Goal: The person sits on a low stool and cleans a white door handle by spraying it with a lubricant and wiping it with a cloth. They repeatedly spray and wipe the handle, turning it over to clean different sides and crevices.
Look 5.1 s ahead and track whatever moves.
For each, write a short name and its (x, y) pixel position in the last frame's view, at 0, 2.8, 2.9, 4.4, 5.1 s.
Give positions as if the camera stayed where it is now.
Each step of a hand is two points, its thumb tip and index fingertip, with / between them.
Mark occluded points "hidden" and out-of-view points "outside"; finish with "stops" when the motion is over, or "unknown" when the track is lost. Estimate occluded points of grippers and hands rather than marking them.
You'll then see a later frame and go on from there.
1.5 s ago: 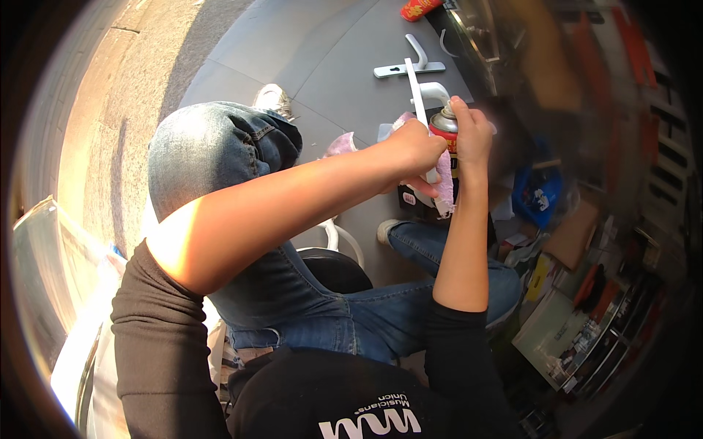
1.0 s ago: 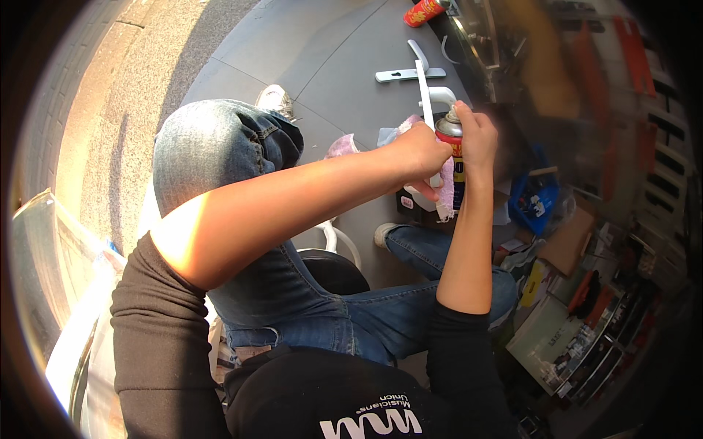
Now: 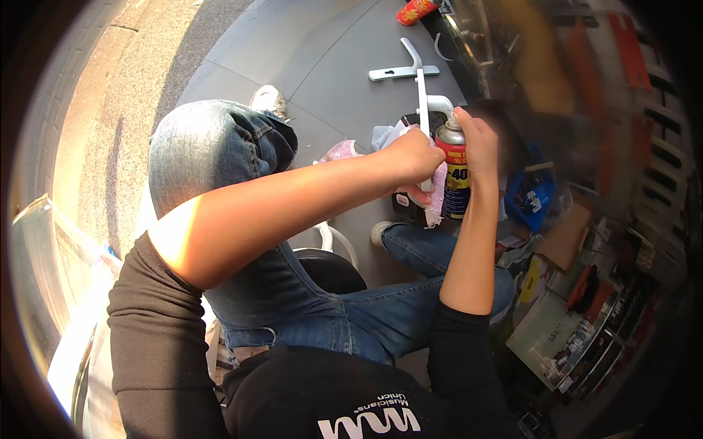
white door handle with backplate: (423, 108) (453, 100) (453, 101) (504, 153) (502, 146)
blue and yellow lubricant spray can: (454, 167) hidden hidden (472, 214) (472, 214)
pink and cream cloth: (435, 192) (480, 195) (477, 197) (482, 155) (475, 149)
left hand: (436, 156)/(435, 163) (451, 137)/(453, 134) (452, 136)/(454, 133) (474, 214)/(466, 192) (476, 210)/(471, 192)
right hand: (459, 110)/(453, 125) (507, 208)/(507, 197) (502, 215)/(501, 202) (527, 140)/(541, 123) (522, 137)/(540, 124)

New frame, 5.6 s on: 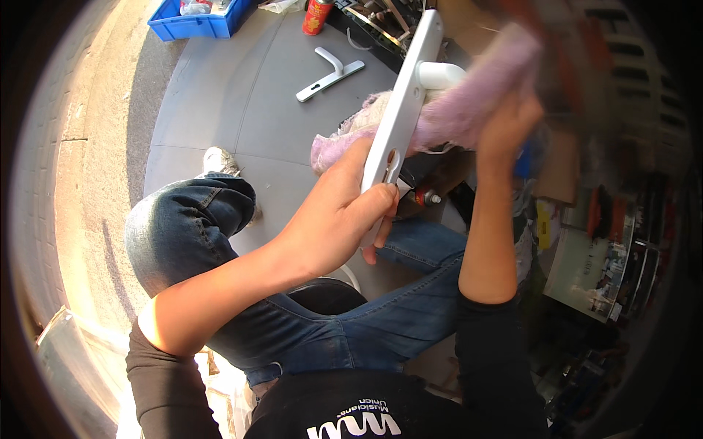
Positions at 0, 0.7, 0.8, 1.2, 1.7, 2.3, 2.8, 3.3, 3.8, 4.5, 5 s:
white door handle with backplate: (403, 108) (385, 97) (383, 90) (365, 95) (371, 108) (403, 149) (408, 147) (410, 146) (446, 152) (461, 180) (442, 155)
pink and cream cloth: (445, 115) (482, 193) (471, 197) (374, 191) (451, 180) (428, 132) (441, 144) (393, 153) (435, 175) (475, 203) (459, 181)
left hand: (399, 187)/(398, 159) (385, 158)/(395, 126) (382, 154)/(393, 123) (370, 150)/(378, 134) (372, 161)/(379, 140) (404, 215)/(404, 196) (402, 201)/(404, 184) (403, 223)/(393, 211) (376, 223)/(397, 168) (377, 248)/(408, 185) (369, 210)/(392, 153)
right hand: (509, 68)/(489, 63) (555, 201)/(552, 125) (560, 197)/(552, 128) (463, 205)/(422, 185) (505, 206)/(510, 170) (426, 125)/(446, 90) (448, 130)/(456, 88) (457, 113)/(444, 108) (485, 135)/(463, 114) (558, 129)/(530, 94) (541, 119)/(513, 96)

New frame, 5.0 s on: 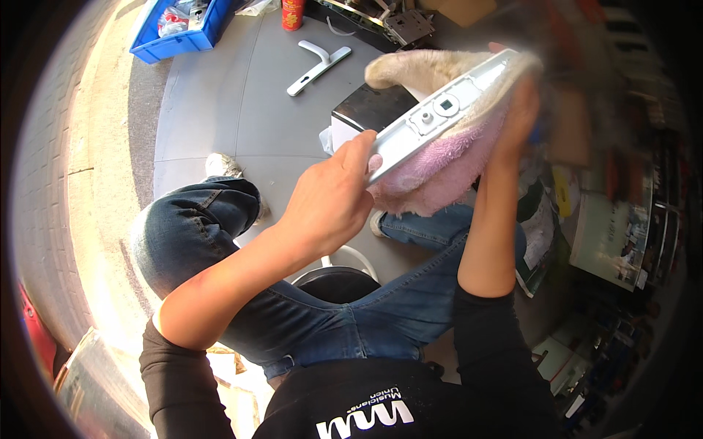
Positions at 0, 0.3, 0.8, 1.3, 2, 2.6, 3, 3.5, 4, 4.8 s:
white door handle with backplate: (426, 122) (396, 100) (363, 97) (314, 137) (265, 87) (240, 73) (168, 63) (151, 66) (181, 68) (307, 54)
blue and yellow lubricant spray can: (431, 174) (431, 174) (431, 174) (431, 174) (431, 174) (472, 159) (504, 164) (503, 228) (433, 198) (407, 155)
pink and cream cloth: (450, 148) (515, 157) (430, 157) (355, 217) (434, 121) stops
left hand: (360, 189)/(372, 127) (361, 188)/(394, 163) (318, 68)/(382, 125) (361, 137)/(348, 99) (318, 90)/(301, 59) (287, 77)/(275, 53) (223, 63)/(204, 43) (197, 68)/(183, 49) (230, 75)/(216, 48) (319, 101)/(297, 97)
right hand: (528, 70)/(495, 52) (571, 130)/(543, 91) (457, 113)/(446, 107) (415, 166)/(391, 159) (459, 155)/(470, 154) (455, 159)/(486, 159) (518, 198)/(522, 121) (560, 222)/(514, 149) (475, 227)/(396, 162) (508, 111)/(400, 98)

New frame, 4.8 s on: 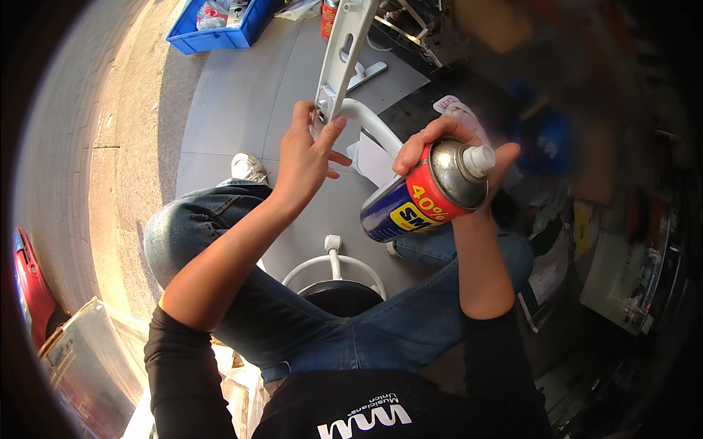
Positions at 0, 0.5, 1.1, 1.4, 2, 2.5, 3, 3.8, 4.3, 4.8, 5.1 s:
white door handle with backplate: (338, 71) (320, 94) (284, 66) (318, 53) (348, 143) (353, 134) (356, 133) (335, 91) (264, 56) (262, 47) (311, 61)
blue and yellow lubricant spray can: (423, 195) (401, 151) (364, 140) (387, 150) (394, 144) (382, 133) (384, 133) (458, 146) (470, 187) (452, 202) (452, 202)
pink and cream cloth: (464, 117) (464, 117) (464, 117) (464, 117) (464, 117) (464, 117) (464, 117) (464, 117) (464, 117) (464, 117) (471, 151)
left hand: (346, 121)/(326, 113) (352, 118)/(348, 130) (322, 82)/(310, 94) (336, 83)/(311, 69) (319, 116)/(305, 74) (312, 118)/(315, 81) (319, 121)/(326, 85) (301, 102)/(288, 65) (290, 77)/(274, 61) (300, 79)/(285, 57) (302, 89)/(285, 56)
right hand: (531, 155)/(425, 131) (513, 133)/(415, 92) (450, 146)/(409, 82) (515, 167)/(419, 87) (388, 108)/(378, 119) (375, 98)/(364, 118) (378, 100)/(367, 118) (488, 88)/(443, 92) (506, 191)/(493, 183) (492, 162)/(485, 166) (490, 135)/(492, 137)

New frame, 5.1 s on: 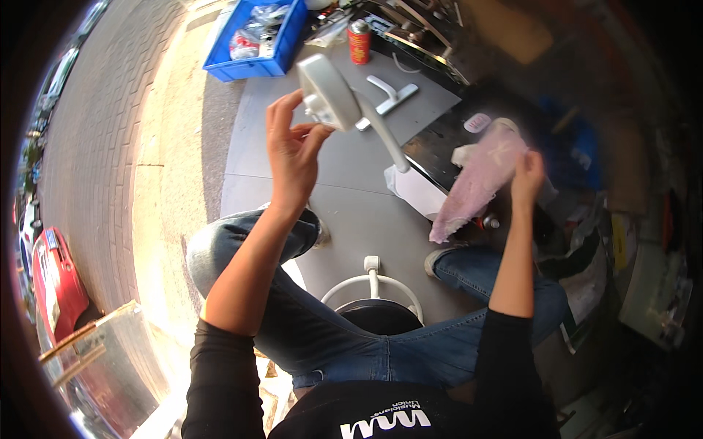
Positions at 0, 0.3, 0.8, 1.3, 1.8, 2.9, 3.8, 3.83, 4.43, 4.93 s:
white door handle with backplate: (333, 97) (307, 142) (256, 145) (305, 171) (364, 202) (438, 155) (461, 173) (459, 167) (467, 164) (469, 167)
pink and cream cloth: (483, 176) (465, 227) (482, 216) (463, 248) (375, 349) (407, 237) (410, 255) (412, 255) (418, 258) (423, 249)
left hand: (328, 123)/(309, 93) (317, 129)/(292, 91) (299, 127)/(274, 93) (325, 150)/(303, 106) (351, 173)/(330, 119) (407, 199)/(396, 155) (419, 211)/(403, 155) (419, 210)/(403, 155) (436, 199)/(414, 162) (442, 200)/(418, 168)
right hand: (518, 152)/(520, 153) (530, 179)/(524, 170) (560, 181)/(512, 166) (507, 202)/(500, 163) (508, 221)/(516, 196) (436, 172)/(419, 166) (444, 178)/(426, 167) (442, 179)/(423, 169) (438, 167)/(418, 168) (441, 149)/(428, 152)

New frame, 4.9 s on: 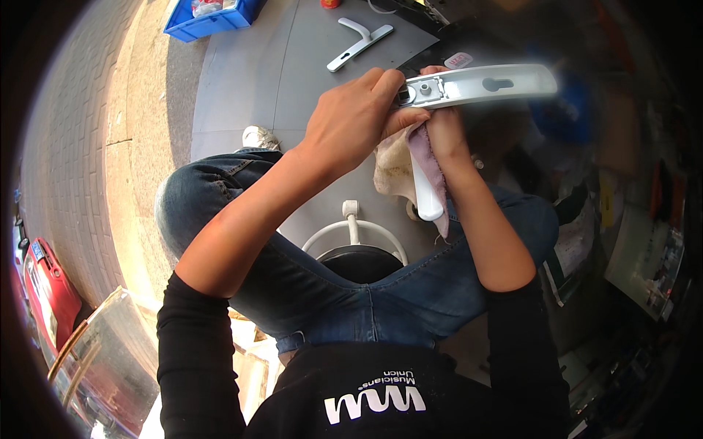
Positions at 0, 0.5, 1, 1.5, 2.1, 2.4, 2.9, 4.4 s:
white door handle with backplate: (456, 87) (437, 86) (423, 52) (439, 78) (426, 18) (410, 84) (403, 183) (386, 175)
pink and cream cloth: (409, 165) (383, 159) (378, 124) (384, 142) (430, 106) (398, 155) (417, 118) (395, 103)
left hand: (427, 121)/(398, 89) (406, 109)/(379, 82) (405, 86)/(370, 66) (413, 100)/(377, 78) (395, 72)/(353, 35) (387, 122)/(352, 50) (389, 162)/(393, 101) (366, 76)/(387, 89)
right hand: (423, 72)/(408, 78) (401, 113)/(386, 108) (431, 103)/(404, 111) (398, 108)/(391, 108) (464, 105)/(434, 89) (434, 100)/(405, 83) (425, 127)/(401, 92) (407, 126)/(398, 79)

